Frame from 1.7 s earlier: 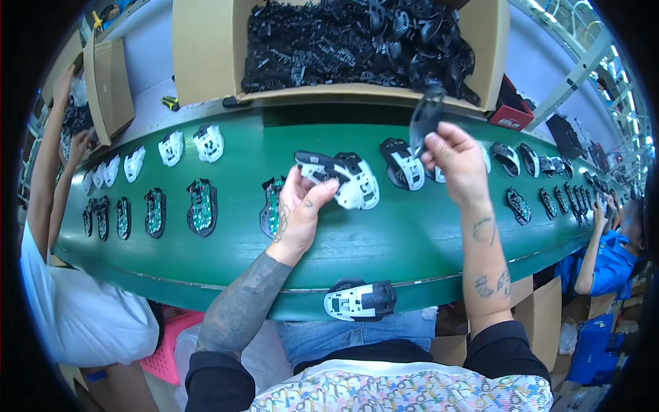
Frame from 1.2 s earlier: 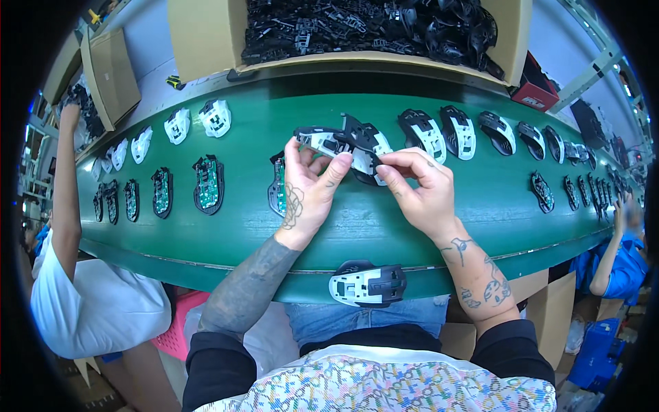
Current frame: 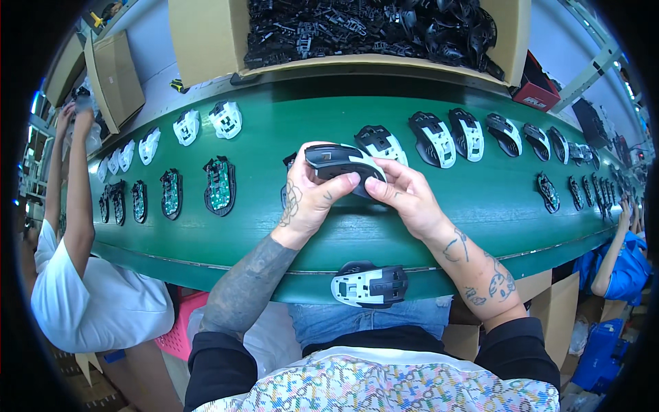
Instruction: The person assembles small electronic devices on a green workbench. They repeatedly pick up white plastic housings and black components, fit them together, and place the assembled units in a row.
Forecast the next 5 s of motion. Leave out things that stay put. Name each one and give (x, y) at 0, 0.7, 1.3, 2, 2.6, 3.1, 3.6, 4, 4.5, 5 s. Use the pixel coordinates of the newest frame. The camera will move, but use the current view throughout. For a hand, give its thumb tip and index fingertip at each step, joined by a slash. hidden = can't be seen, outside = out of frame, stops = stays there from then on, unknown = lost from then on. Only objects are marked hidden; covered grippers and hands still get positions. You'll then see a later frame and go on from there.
white mouse housing: (345, 160) (327, 126) (332, 128) (336, 124) (327, 126) stops
white mouse housing: (226, 119) (226, 119) (226, 119) (226, 119) (237, 111) (254, 118) (263, 138) (270, 141) (268, 144) (265, 145)
curved black side panel: (348, 173) (314, 134) stops
left hand: (353, 177)/(337, 148) (274, 99)/(264, 94) (321, 142)/(331, 110) (337, 144)/(345, 113) (257, 111)/(231, 100) (236, 117)/(265, 103) (255, 131)/(285, 119) (267, 132)/(290, 121) (270, 131)/(291, 120) (282, 135)/(294, 122)
right hand: (370, 183)/(362, 161) (390, 156)/(392, 145) (391, 154)/(392, 150) (401, 144)/(403, 144) (360, 50)/(366, 36) (290, 47)/(312, 15) (278, 38)/(272, 22) (331, 32)/(327, 16) (355, 10)/outside (345, 91)/(351, 81)

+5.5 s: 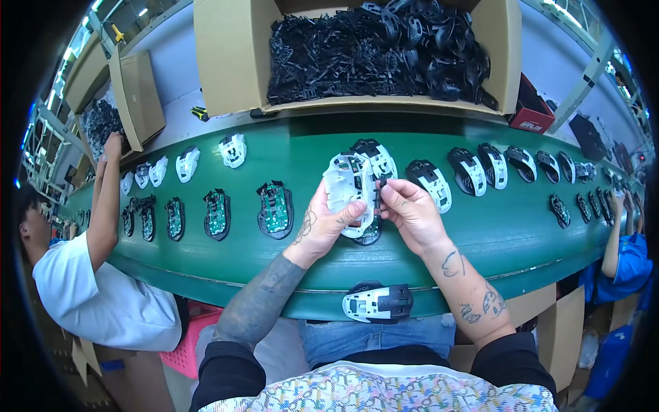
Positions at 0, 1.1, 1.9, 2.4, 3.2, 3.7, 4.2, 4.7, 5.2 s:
white mouse housing: (349, 193) (333, 189) (327, 184) (334, 188) (311, 184) (296, 164) (299, 154) stops
white mouse housing: (233, 150) (233, 150) (233, 150) (233, 150) (233, 150) (233, 150) (241, 144) (262, 157) (295, 176)
curved black side panel: hidden hidden (384, 175) (357, 190) (322, 194) (302, 173) (303, 168) (303, 168) hidden
curved black side panel: hidden hidden hidden hidden hidden hidden (391, 95) (385, 117) (377, 147)
small black button piece: (377, 196) (336, 186) (339, 175) hidden hidden hidden hidden hidden hidden
small black button piece: hidden hidden hidden hidden hidden hidden hidden (370, 78) (335, 137)
left hand: (362, 201)/(354, 170) (337, 205)/(323, 168) (327, 178)/(327, 166) (339, 186)/(333, 166) (323, 191)/(318, 173) (263, 127)/(255, 124) (251, 152)/(227, 139) (246, 148)/(279, 138) (314, 181)/(314, 156)
right hand: (386, 188)/(381, 181) (399, 153)/(399, 144) (387, 173)/(383, 153) (361, 197)/(362, 175) (337, 208)/(339, 186) (324, 163)/(347, 129) (385, 101)/(392, 90) (366, 86)/(374, 80) (343, 146)/(344, 140)

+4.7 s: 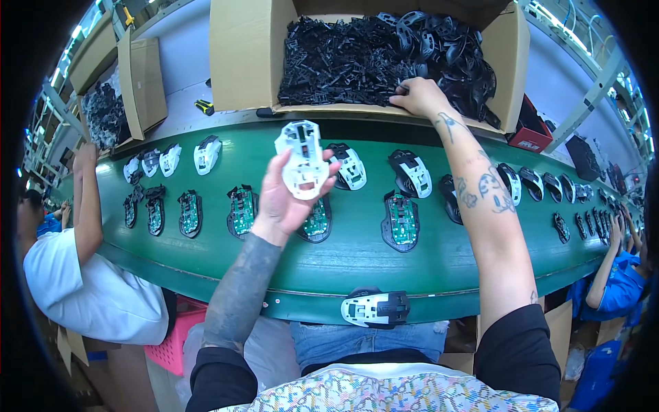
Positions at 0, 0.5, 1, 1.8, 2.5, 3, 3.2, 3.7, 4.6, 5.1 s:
white mouse housing: (303, 159) (338, 181) (343, 186) (331, 187) (333, 184) (326, 185) (330, 190) (340, 196) (332, 193) (314, 184)
curved black side panel: (419, 133) (416, 162) (395, 206) (388, 211) (386, 205) (374, 193) (374, 186) (363, 185) (347, 187) (316, 193)
small black button piece: (399, 92) (377, 148) (365, 188) (351, 173) (328, 175) (322, 177) (329, 182) (343, 187) hidden hidden
left hand: (285, 148)/(315, 142) (355, 188)/(351, 163) (361, 196)/(347, 172) (348, 195)/(346, 180) (331, 188)/(327, 166) (310, 171)/(332, 171) (318, 180)/(332, 174) (334, 186)/(335, 179) (329, 184)/(328, 173) (313, 192)/(312, 172)
right hand: (396, 99)/(403, 94) (386, 157)/(385, 152) (371, 201)/(367, 183) (359, 209)/(357, 182) (382, 192)/(378, 183) (374, 189)/(363, 177) (376, 186)/(373, 172) (365, 198)/(361, 182) (351, 198)/(350, 180) (328, 207)/(334, 182)

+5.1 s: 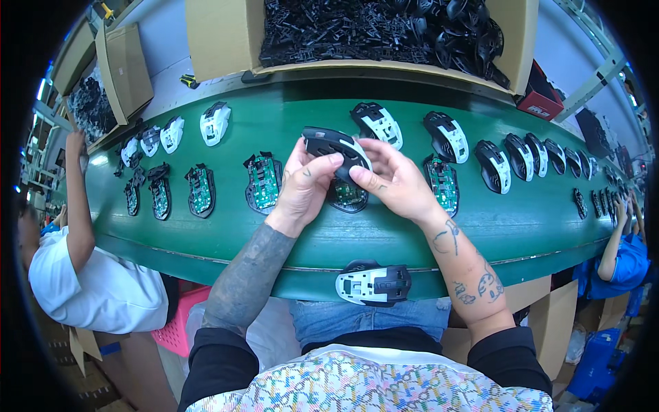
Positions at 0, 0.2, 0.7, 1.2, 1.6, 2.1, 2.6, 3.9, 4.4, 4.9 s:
white mouse housing: (337, 147) (332, 149) (291, 115) (304, 119) stops
white mouse housing: (215, 123) (215, 123) (215, 123) (214, 114) (327, 148) (338, 173) (326, 160) (298, 160) (310, 165) (321, 161)
curved black side panel: (339, 158) (333, 158) (277, 119) hidden hidden hidden hidden hidden hidden hidden
small black button piece: hidden hidden hidden hidden (367, 135) (360, 163) (347, 148) (323, 149) (321, 155) (324, 155)
left hand: (337, 157)/(332, 134) (340, 162)/(326, 133) (259, 91)/(263, 90) (227, 117)/(202, 110) (311, 130)/(334, 122) (330, 163)/(355, 169) (318, 152)/(323, 142) (323, 164)/(284, 125) (324, 175)/(308, 124) (325, 172)/(311, 130)
right hand: (353, 173)/(357, 145) (353, 173)/(351, 148) (318, 139)/(331, 104) (365, 50)/(378, 50) (373, 143)/(376, 137) (380, 165)/(370, 156) (361, 192)/(353, 144) (333, 210)/(331, 151) (340, 189)/(327, 159) (414, 97)/(414, 87)

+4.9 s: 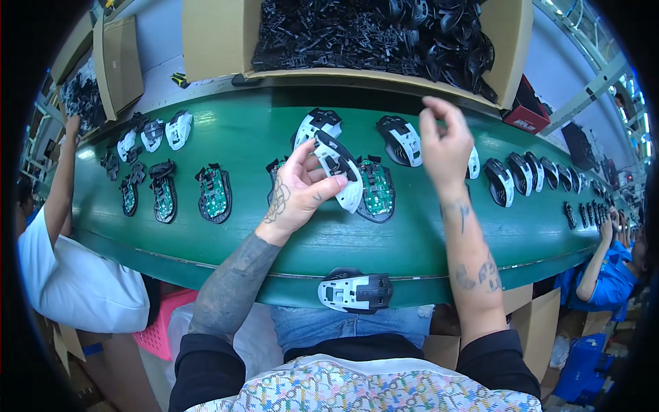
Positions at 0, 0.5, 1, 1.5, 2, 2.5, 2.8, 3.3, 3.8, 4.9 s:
white mouse housing: (338, 169) (325, 158) (333, 169) (331, 181) (326, 184) (319, 184) (316, 179) (309, 183) (291, 153) (285, 115)
white mouse housing: (179, 130) (179, 130) (179, 130) (179, 130) (179, 130) (179, 130) (179, 130) (179, 130) (179, 130) (193, 122)
curved black side panel: hidden (440, 71) (369, 178) (352, 178) (345, 179) (344, 176) (342, 173) (321, 186) (298, 160) (282, 122)
small black button piece: (339, 164) (330, 149) (346, 155) hidden hidden hidden hidden hidden hidden hidden
left hand: (342, 180)/(325, 137) (326, 157)/(319, 129) (332, 152)/(331, 142) (344, 172)/(328, 150) (338, 171)/(332, 154) (334, 172)/(323, 152) (339, 186)/(314, 146) (319, 205)/(332, 152) (310, 173)/(296, 137) (198, 120)/(172, 110)
right hand: (427, 113)/(427, 103) (450, 68)/(451, 66) (380, 171)/(374, 159) (359, 173)/(353, 148) (346, 174)/(343, 152) (349, 174)/(345, 150) (342, 176)/(342, 151) (310, 193)/(335, 145) (319, 185)/(323, 157) (329, 60)/(334, 49)

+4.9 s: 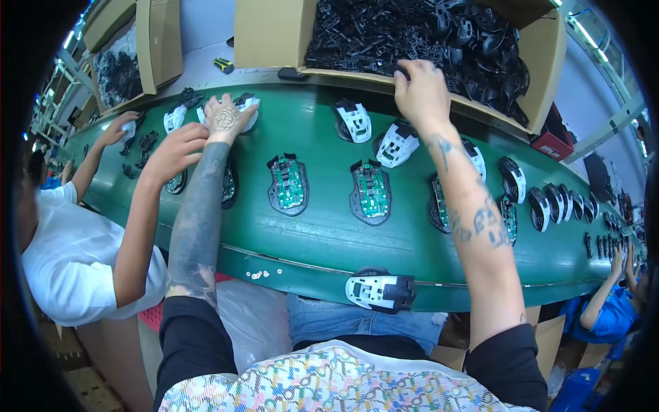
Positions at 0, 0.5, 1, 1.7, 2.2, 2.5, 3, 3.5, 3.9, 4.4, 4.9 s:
white mouse housing: (246, 109) (277, 90) (372, 153) (381, 173) (387, 164) (381, 168) (373, 150) (379, 159) (383, 172) (390, 180) (388, 176)
curved black side panel: hidden hidden hidden hidden hidden hidden (497, 85) (445, 153) (430, 203) (420, 186) (399, 182)
small black button piece: hidden hidden (413, 134) (401, 166) (396, 168) (382, 167) (372, 139) (376, 148) (380, 161) (393, 168) hidden
left hand: (250, 108)/(224, 95) (291, 98)/(258, 91) (375, 143)/(390, 139) (395, 180)/(389, 157) (393, 185)/(381, 145) (384, 181)/(367, 141) (366, 143)/(362, 128) (371, 158)/(376, 139) (379, 173)/(379, 144) (388, 170)/(383, 151) (397, 180)/(383, 149)
right hand: (397, 74)/(401, 64) (409, 72)/(414, 70) (421, 136)/(415, 120) (407, 175)/(408, 157) (410, 173)/(407, 153) (417, 147)/(418, 130) (497, 91)/(501, 89) (460, 173)/(454, 151) (439, 189)/(428, 170) (423, 193)/(418, 177) (403, 190)/(415, 169)

